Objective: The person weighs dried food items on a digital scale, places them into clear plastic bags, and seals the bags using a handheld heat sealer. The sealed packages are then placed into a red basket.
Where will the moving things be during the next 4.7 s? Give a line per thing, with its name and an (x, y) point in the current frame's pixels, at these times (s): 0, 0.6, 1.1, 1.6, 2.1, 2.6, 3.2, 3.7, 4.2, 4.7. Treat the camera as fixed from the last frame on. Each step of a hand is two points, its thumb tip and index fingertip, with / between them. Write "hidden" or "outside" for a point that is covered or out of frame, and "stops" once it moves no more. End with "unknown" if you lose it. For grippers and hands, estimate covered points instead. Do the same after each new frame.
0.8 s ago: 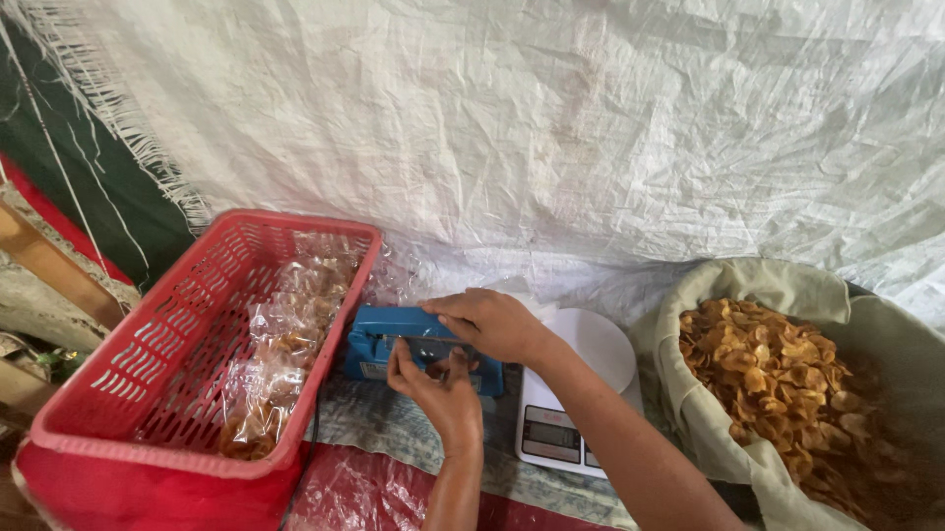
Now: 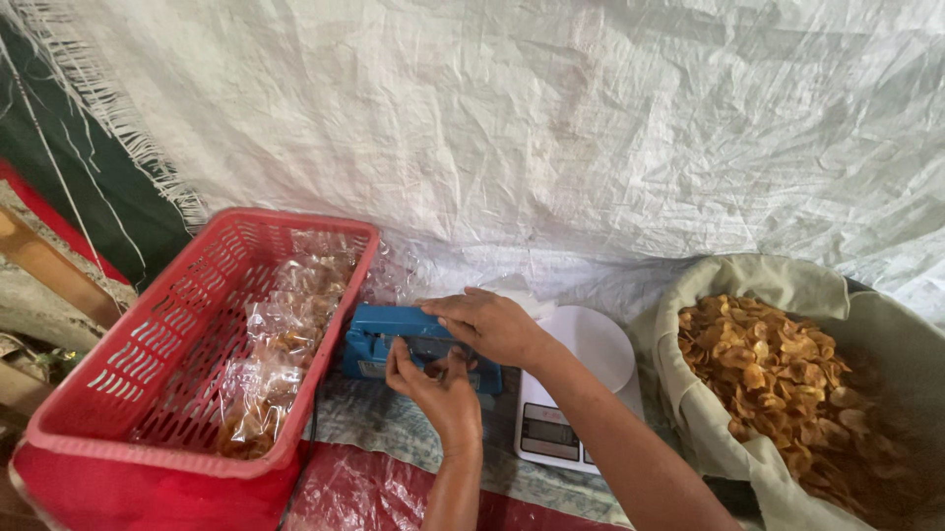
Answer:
clear plastic bag of dried chips: (433, 363) (433, 363) (433, 362) (434, 363) (435, 363) (434, 364) (434, 364) (437, 356) (558, 364) (597, 272)
left hand: (456, 348)/(401, 334) (456, 348)/(399, 334) (457, 348)/(400, 334) (457, 348)/(401, 334) (458, 347)/(401, 333) (458, 348)/(402, 333) (458, 349)/(402, 334) (460, 348)/(406, 329) (567, 355)/(576, 303) (593, 297)/(572, 274)
right hand: (443, 326)/(427, 310) (442, 324)/(429, 310) (443, 324)/(428, 310) (444, 323)/(429, 309) (444, 324)/(428, 309) (445, 323)/(429, 309) (443, 323)/(426, 308) (426, 280)/(406, 260) (611, 379)/(551, 304) (600, 302)/(589, 278)

